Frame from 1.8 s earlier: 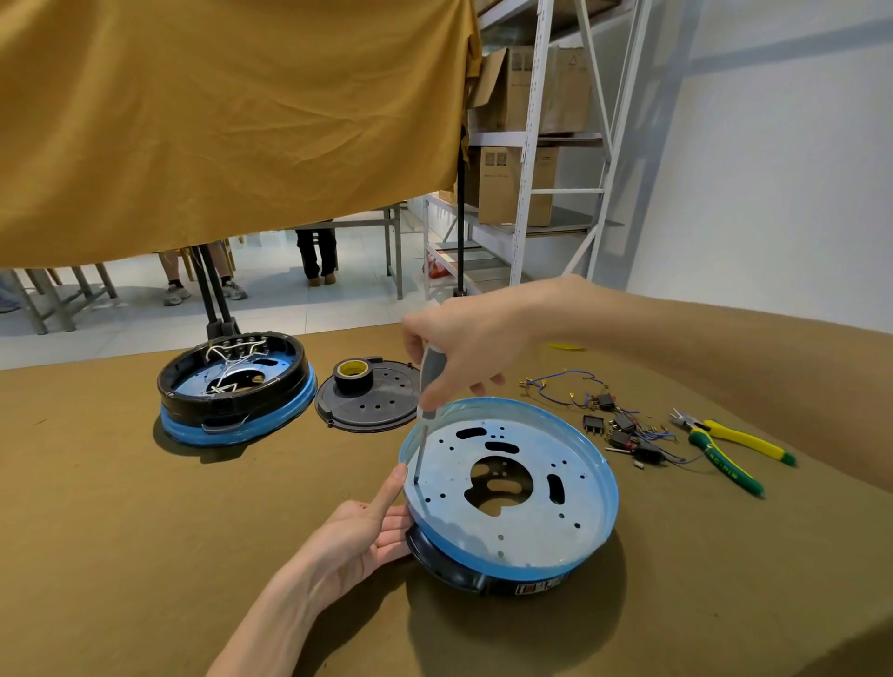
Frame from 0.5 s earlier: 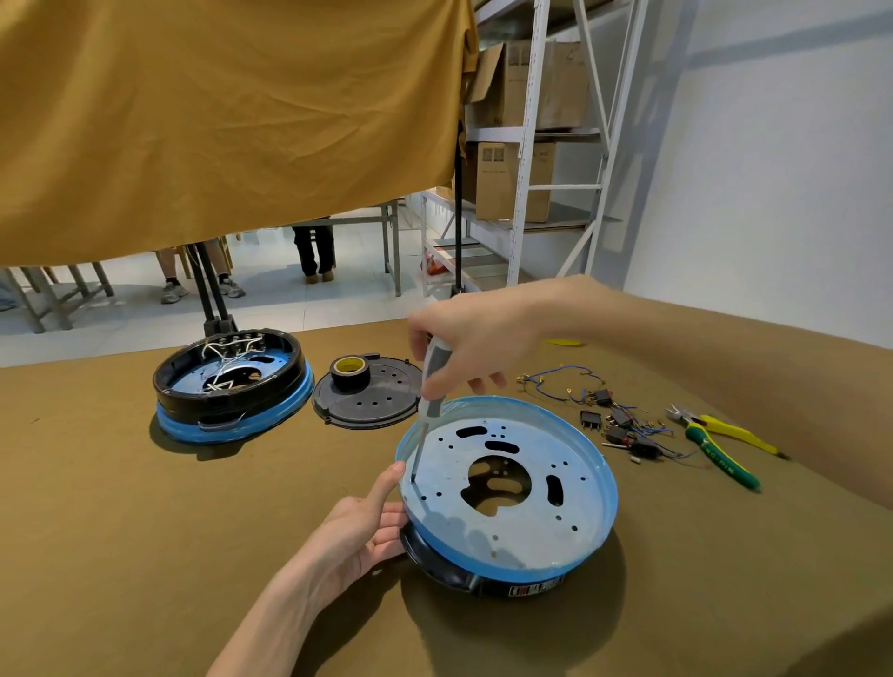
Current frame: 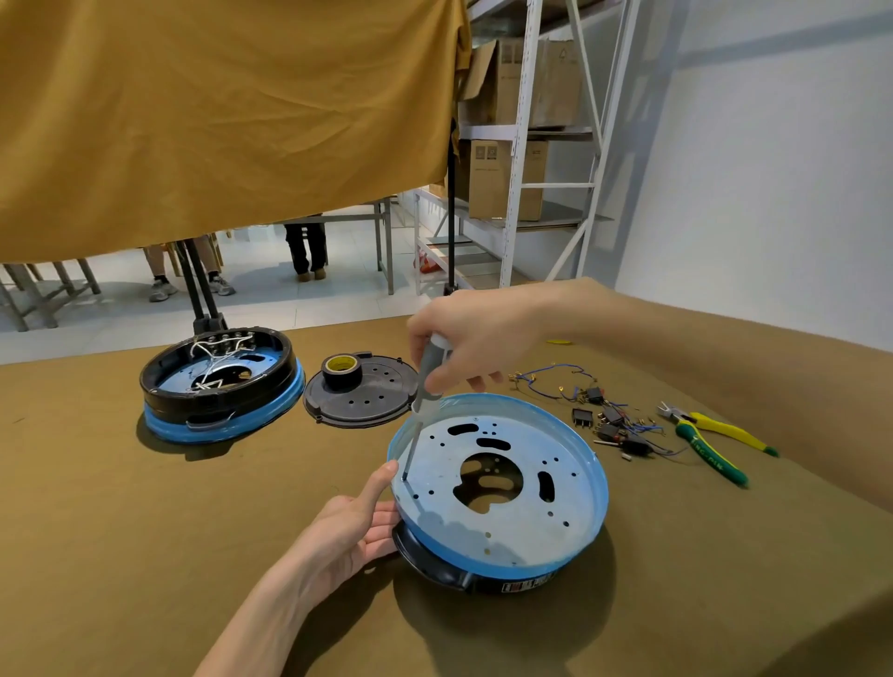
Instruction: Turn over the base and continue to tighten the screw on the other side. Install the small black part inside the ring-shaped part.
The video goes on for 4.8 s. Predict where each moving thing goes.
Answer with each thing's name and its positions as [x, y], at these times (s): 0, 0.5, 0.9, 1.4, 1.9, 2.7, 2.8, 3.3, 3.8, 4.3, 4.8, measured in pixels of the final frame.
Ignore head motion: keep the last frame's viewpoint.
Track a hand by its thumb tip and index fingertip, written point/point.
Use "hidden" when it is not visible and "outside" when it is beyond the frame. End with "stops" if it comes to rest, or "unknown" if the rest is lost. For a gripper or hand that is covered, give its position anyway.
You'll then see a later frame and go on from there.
blue and black round base: [498, 493] [497, 491] [482, 437] [476, 436] [464, 465] stops
gray and white screwdriver: [426, 391] [455, 372] [578, 383] [606, 481] stops
left hand: [400, 461]/[410, 508] [401, 465]/[406, 505] [422, 447]/[393, 412] [467, 519]/[469, 418] [484, 559]/[481, 472] [467, 530]/[449, 470] [452, 525]/[436, 481] [449, 511]/[433, 484] [490, 513]/[476, 485] [487, 515]/[469, 489] [486, 518]/[469, 489]
right hand: [423, 378]/[429, 359] [446, 338]/[469, 357] [592, 390]/[571, 396] [604, 499]/[613, 482] [564, 437]/[566, 428] [511, 436]/[506, 443] [511, 439]/[504, 450] [495, 446]/[490, 458] [489, 480]/[480, 471] [495, 488]/[473, 464] [501, 494]/[480, 480]

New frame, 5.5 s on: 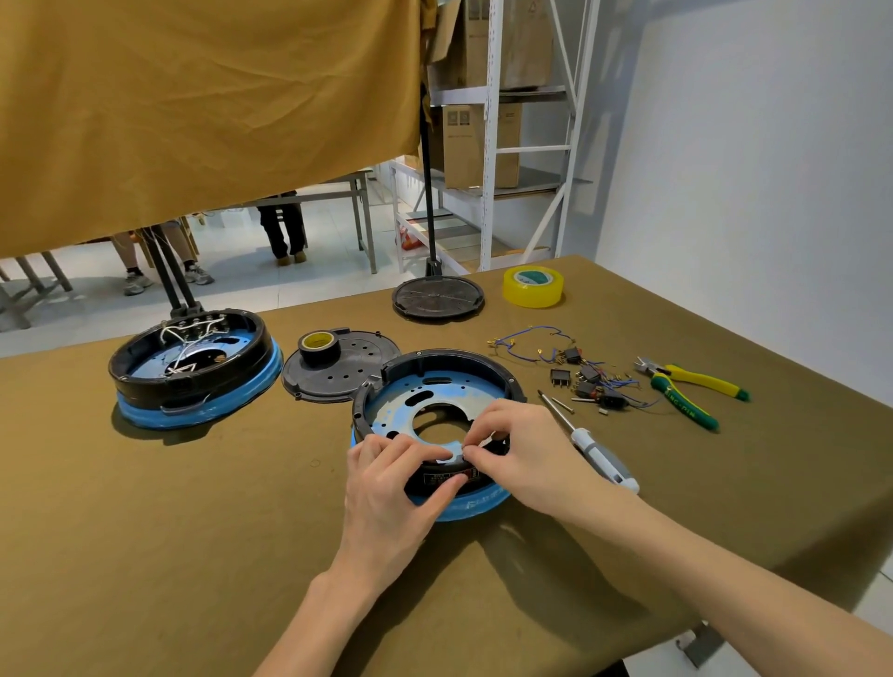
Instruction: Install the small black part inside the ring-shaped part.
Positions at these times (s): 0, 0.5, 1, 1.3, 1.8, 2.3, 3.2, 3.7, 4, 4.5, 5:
blue and black round base: [438, 431] [438, 432] [439, 429] [439, 425] [440, 426] [439, 426] [438, 426] [446, 420] [453, 361] [420, 372] [442, 404]
left hand: [461, 477]/[446, 452] [462, 477]/[447, 450] [439, 447]/[444, 445] [425, 438]/[443, 437] [427, 438]/[442, 439] [427, 438]/[442, 441] [452, 458]/[455, 441] [461, 450]/[462, 424] [413, 349]/[407, 340] [386, 372]/[357, 367] [387, 451]/[360, 450]
right hand: [464, 441]/[458, 444] [470, 444]/[461, 446] [470, 441]/[462, 443] [469, 449]/[463, 451] [466, 450]/[462, 455] [468, 453]/[460, 457] [487, 454]/[481, 434] [512, 395]/[508, 423] [473, 311]/[466, 308] [349, 316]/[361, 326] [339, 415]/[361, 429]

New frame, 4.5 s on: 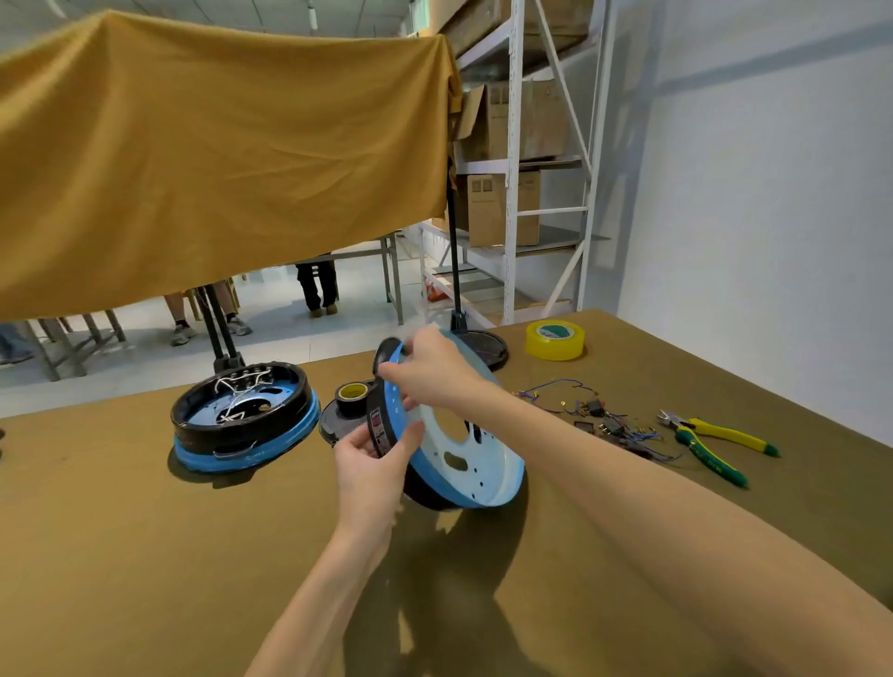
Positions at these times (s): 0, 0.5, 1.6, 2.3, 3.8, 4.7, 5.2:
blue and black round base: [449, 423] [469, 454] [463, 448] [467, 446] [498, 492] [508, 502] [505, 502]
long silver screw: [584, 454] [584, 454] [584, 454] [584, 454] [421, 459] [412, 474] [413, 475]
left hand: [420, 422]/[392, 417] [419, 497]/[392, 497] [423, 467]/[415, 497] [429, 473]/[423, 500] [408, 456]/[430, 494] [414, 466]/[421, 517] [407, 464]/[423, 517]
right hand: [387, 371]/[398, 380] [375, 462]/[395, 476] [566, 458]/[586, 443] [601, 464]/[605, 435] [424, 442]/[415, 439] [415, 457]/[417, 458] [420, 457]/[420, 463]

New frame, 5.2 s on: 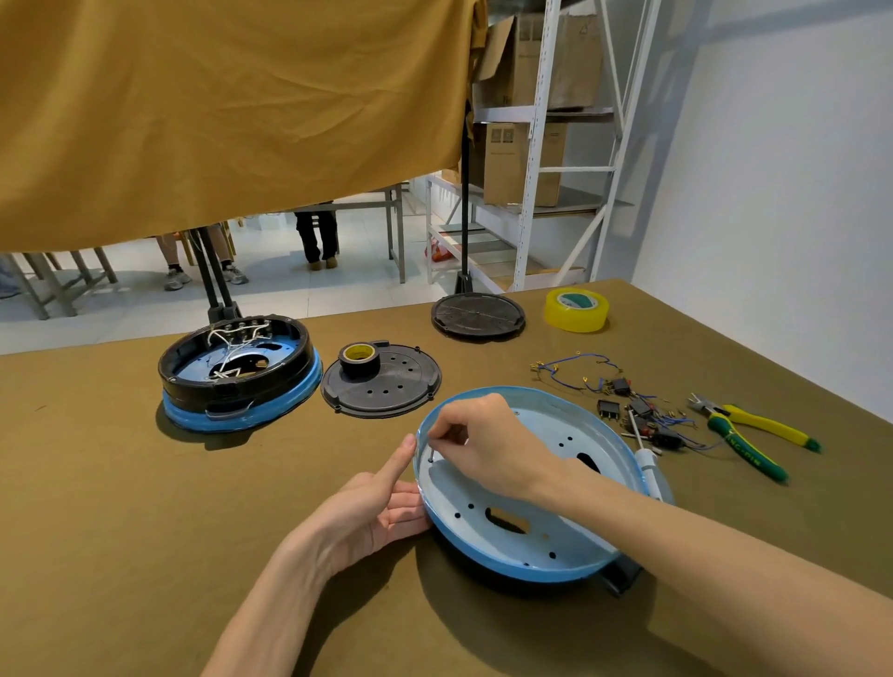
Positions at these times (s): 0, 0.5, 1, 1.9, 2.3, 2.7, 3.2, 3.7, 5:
blue and black round base: [530, 487] [532, 487] [534, 488] [536, 484] [539, 483] [545, 482] [545, 484] [546, 480] [530, 443]
left hand: [424, 441]/[436, 496] [424, 439]/[437, 497] [425, 435]/[437, 491] [430, 437]/[434, 471] [427, 439]/[432, 474] [432, 437]/[435, 465] [440, 455]/[434, 474] [440, 449]/[432, 471] [459, 458]/[448, 475]
right hand: [438, 433]/[438, 440] [429, 443]/[426, 441] [435, 455]/[430, 455] [434, 459]/[427, 447] [431, 520]/[436, 472] [437, 515]/[437, 445] [442, 516]/[436, 452] [454, 536]/[442, 441] [477, 504]/[447, 445]

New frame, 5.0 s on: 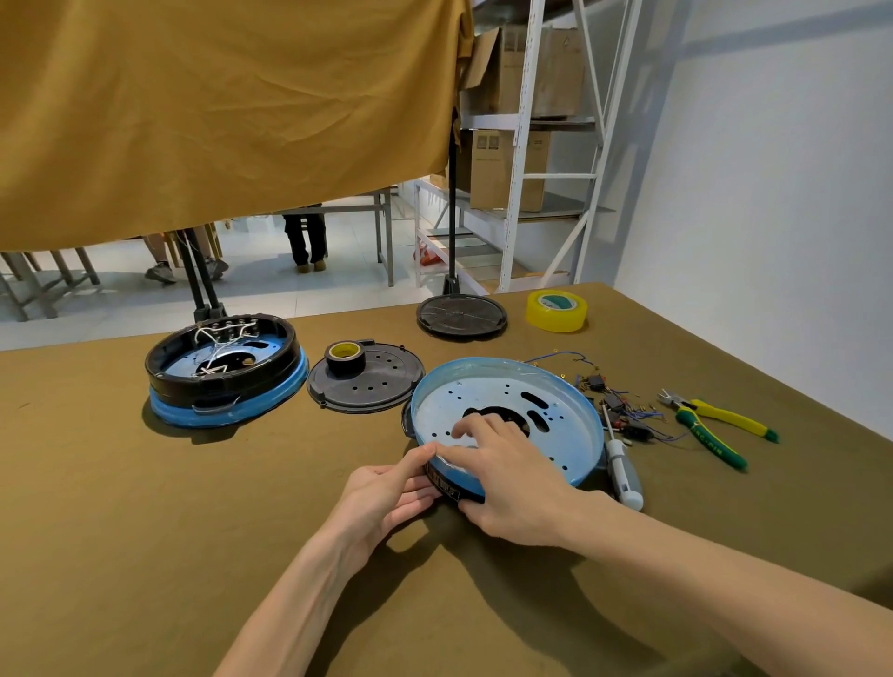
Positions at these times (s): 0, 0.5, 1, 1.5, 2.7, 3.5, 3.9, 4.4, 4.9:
blue and black round base: [505, 433] [518, 423] [525, 406] [495, 378] [474, 456] [452, 477] [447, 478] stops
left hand: [437, 446]/[428, 465] [433, 466]/[435, 453] [448, 470]/[447, 433] [427, 464]/[433, 457] [469, 431]/[471, 430] [458, 431]/[462, 433] [491, 390]/[504, 380] [511, 389]/[524, 379] [506, 403]/[524, 383]
right hand: [454, 491]/[427, 436] [464, 482]/[452, 407] [488, 463]/[494, 391] [487, 407]/[514, 338] [559, 388]/[516, 405] [503, 418]/[514, 418] [508, 420]/[510, 402] stops

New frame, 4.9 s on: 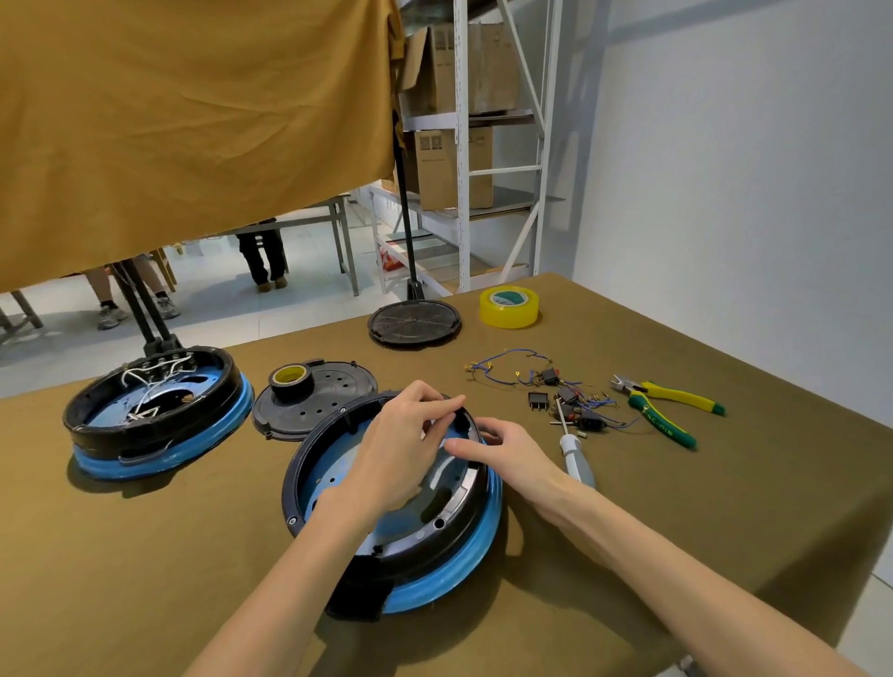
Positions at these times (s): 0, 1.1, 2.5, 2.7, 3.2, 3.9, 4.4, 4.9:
blue and black round base: [393, 503] [391, 501] [392, 490] [385, 466] [378, 401] [387, 433] stops
left hand: [449, 413]/[466, 390] [439, 390]/[451, 371] [432, 405]/[448, 376] [416, 374]/[430, 350] [360, 369]/[357, 335] [347, 450]/[380, 503] [365, 476]/[382, 508] [371, 481]/[381, 524]
right hand: [445, 431]/[461, 409] [441, 438]/[453, 415] [450, 419]/[470, 390] [438, 407]/[464, 358] [357, 418]/[423, 332] [417, 485]/[374, 443] [478, 442]/[476, 406] [495, 422]/[506, 426]

